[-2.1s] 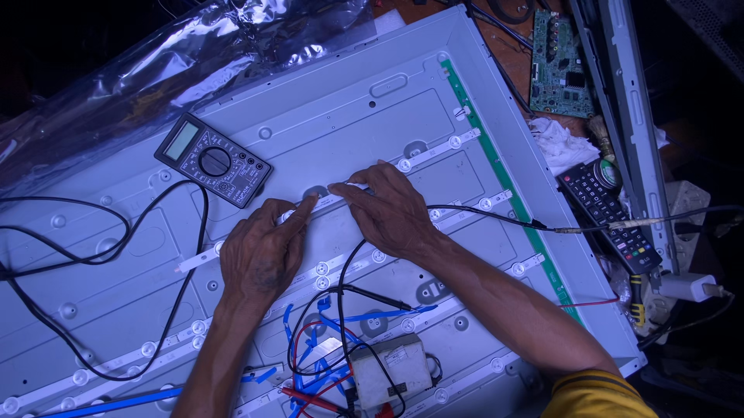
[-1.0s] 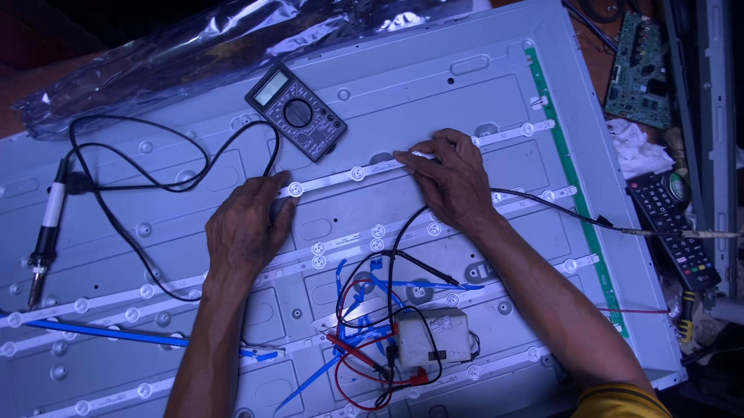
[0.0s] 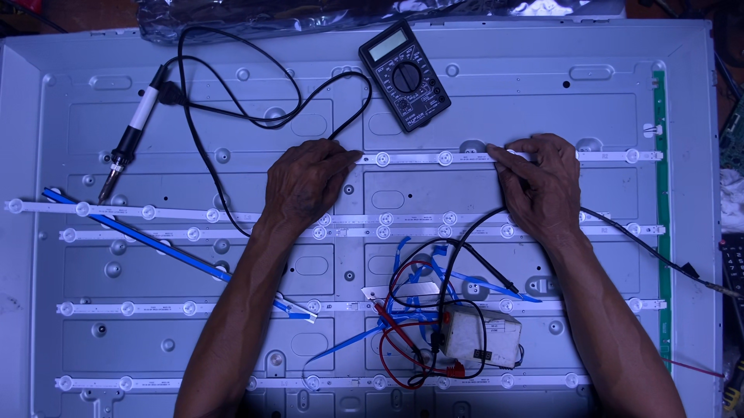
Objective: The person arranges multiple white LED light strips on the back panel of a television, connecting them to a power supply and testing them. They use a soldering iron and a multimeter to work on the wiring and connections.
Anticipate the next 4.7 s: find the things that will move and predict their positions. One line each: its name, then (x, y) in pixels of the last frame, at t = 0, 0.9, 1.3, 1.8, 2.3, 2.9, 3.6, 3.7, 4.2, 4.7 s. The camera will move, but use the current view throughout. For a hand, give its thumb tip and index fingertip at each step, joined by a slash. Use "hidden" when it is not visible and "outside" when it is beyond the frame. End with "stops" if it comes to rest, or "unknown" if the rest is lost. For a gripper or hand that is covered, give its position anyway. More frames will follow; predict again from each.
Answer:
left hand: (344, 168)/(356, 159) (344, 173)/(361, 159) (341, 174)/(357, 162) (345, 169)/(354, 162) (382, 207)/(366, 169) (400, 203)/(374, 160) (460, 216)/(452, 163) (463, 219)/(451, 162) (475, 223)/(454, 164) (381, 279)/(364, 221)
right hand: (501, 164)/(487, 148) (404, 172)/(383, 154) (399, 175)/(374, 164) (399, 172)/(376, 164) (400, 189)/(382, 159) (417, 208)/(429, 160) (496, 189)/(575, 146) (514, 188)/(606, 152) (530, 179)/(598, 159) (453, 271)/(475, 212)

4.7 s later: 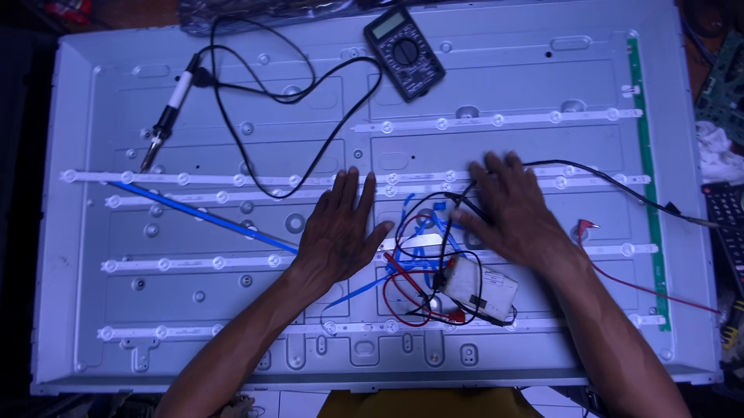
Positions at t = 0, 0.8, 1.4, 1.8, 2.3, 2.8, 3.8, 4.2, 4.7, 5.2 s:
short white LED strip with blue backing: (227, 224) (220, 221) (250, 225) (276, 217) (220, 122) (286, 220) (249, 235) (239, 223) (257, 192) (235, 180)
left hand: (389, 227)/(372, 178) (301, 262)/(299, 241) (328, 238)/(334, 233) (370, 254)/(373, 250) (311, 199)/(285, 187) (380, 265)/(397, 248) (371, 236)/(375, 201) (358, 229)/(362, 192) (328, 178)/(325, 142) (304, 156)/(298, 142)
right hand: (454, 216)/(472, 167) (439, 227)/(452, 176) (446, 231)/(449, 177) (446, 231)/(449, 177) (446, 231)/(450, 177) (441, 229)/(452, 178) (428, 236)/(424, 198) (406, 250)/(394, 212) (382, 174)/(375, 162) (354, 149)/(348, 139)

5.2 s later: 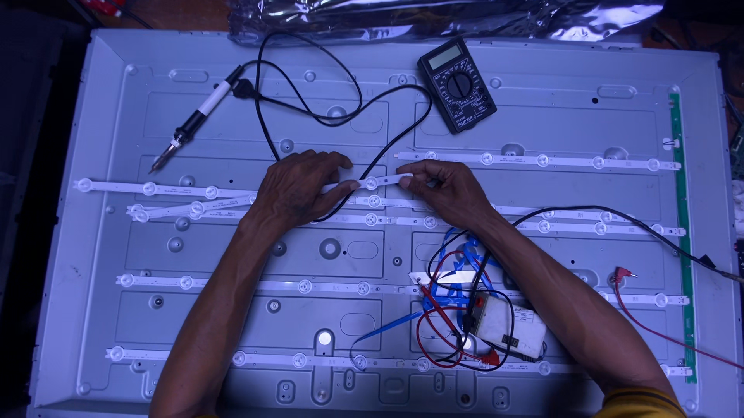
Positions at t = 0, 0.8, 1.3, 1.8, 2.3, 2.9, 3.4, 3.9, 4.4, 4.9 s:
short white LED strip with blue backing: (270, 197) (244, 160) (259, 222) (293, 265) (272, 282) (265, 320) (274, 313) (288, 291) (281, 266) (294, 257)
long white LED strip: (360, 200) (360, 200) (379, 202) (397, 224) (393, 240) (392, 265) (456, 192) (401, 227) (438, 205) (427, 215)
left hand: (353, 184)/(347, 168) (336, 159)/(329, 162) (357, 233)/(353, 229) (380, 272)/(377, 266) (376, 282)/(375, 276) (372, 307)/(373, 304) (367, 309)/(368, 306) (381, 293)/(381, 288) (356, 255)/(373, 248) (367, 262)/(384, 257)
right hand: (404, 180)/(397, 169) (407, 201)/(404, 172) (413, 211)/(407, 199) (408, 234)/(391, 218) (421, 247)/(401, 234) (423, 269)/(406, 258) (467, 211)/(453, 187) (406, 226)/(372, 230) (478, 210)/(463, 199) (459, 225)/(451, 201)

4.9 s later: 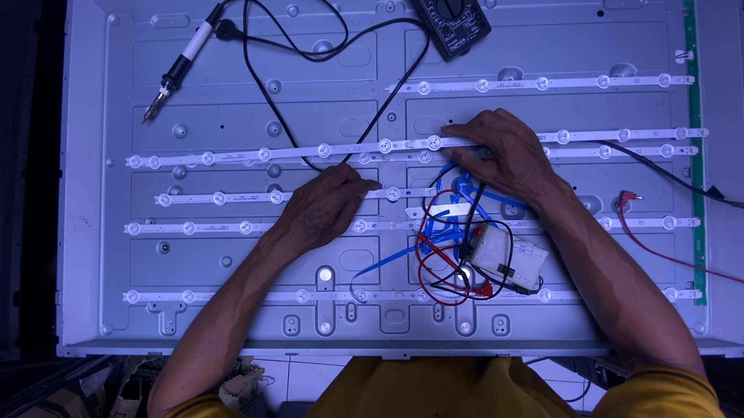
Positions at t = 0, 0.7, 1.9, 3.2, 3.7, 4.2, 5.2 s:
short white LED strip with blue backing: (288, 196) (288, 190) (264, 188) stops
long white LED strip: (418, 144) (415, 150) (406, 152) (404, 152) (401, 153) (393, 163) (402, 167)
left hand: (359, 194)/(376, 189) (364, 195)/(376, 184) (339, 183)/(351, 171) (335, 186)/(349, 175) (342, 188)/(346, 173) (348, 174)/(360, 155) (347, 178)/(354, 161)
right hand: (450, 150)/(442, 127) (440, 156)/(434, 136) (441, 162)/(438, 141) (436, 156)/(433, 141) (437, 156)/(432, 142) (431, 167)/(422, 152) (420, 176)/(413, 154)

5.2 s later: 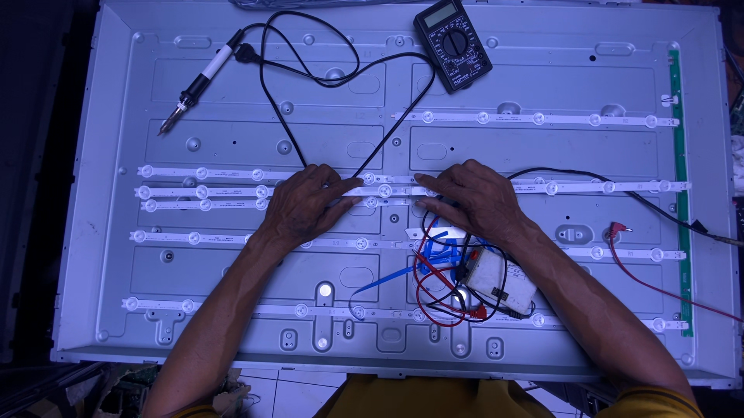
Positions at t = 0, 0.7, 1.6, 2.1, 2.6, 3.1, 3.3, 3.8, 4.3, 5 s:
long white LED strip: (407, 189) (415, 181) (406, 192) (243, 174) (238, 177) (255, 182) (269, 194) (261, 195) stops
left hand: (354, 197)/(361, 182) (343, 189)/(350, 171) (333, 190)/(336, 182) (310, 172)/(314, 162) (308, 177)/(308, 169) (327, 181)/(323, 169) (350, 194)/(351, 180) (342, 192)/(345, 175) (343, 192)/(345, 179) (335, 200)/(335, 192)
right hand: (424, 199)/(418, 178) (428, 188)/(424, 172) (425, 200)/(419, 185) (423, 202)/(419, 187) (421, 211)/(416, 193) (420, 211)/(414, 186) (421, 246)/(459, 249) (561, 247)/(536, 300) (466, 232)/(473, 255) (421, 275)/(414, 250)

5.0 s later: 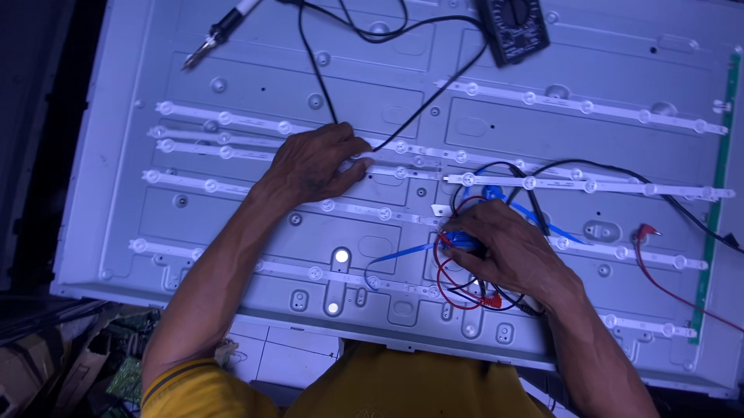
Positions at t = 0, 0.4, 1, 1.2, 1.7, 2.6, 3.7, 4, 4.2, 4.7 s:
short white LED strip with blue backing: (285, 159) (289, 162) (276, 165) (274, 161) (260, 182) stops
long white LED strip: (291, 144) (304, 154) (302, 156) (300, 162) (305, 169) (306, 167) (301, 169) stops
red test probe with lead: (459, 255) (476, 270) (479, 267) (479, 267) (479, 267) (479, 267) (479, 267) (477, 269) (472, 266) (480, 267)
left hand: (367, 163)/(366, 155) (368, 179)/(371, 162) (354, 171)/(364, 165) (351, 178)/(364, 176) (357, 191)/(369, 188) (357, 192)/(369, 186) (353, 191)/(361, 185) stops
right hand: (448, 252)/(443, 227) (474, 265)/(468, 249) (468, 234)/(467, 218) (468, 233)/(466, 218) (467, 233)/(465, 219) (467, 233)/(466, 216) (465, 233)/(465, 217) (458, 243)/(456, 222) (448, 254)/(441, 247) (453, 269)/(443, 253)

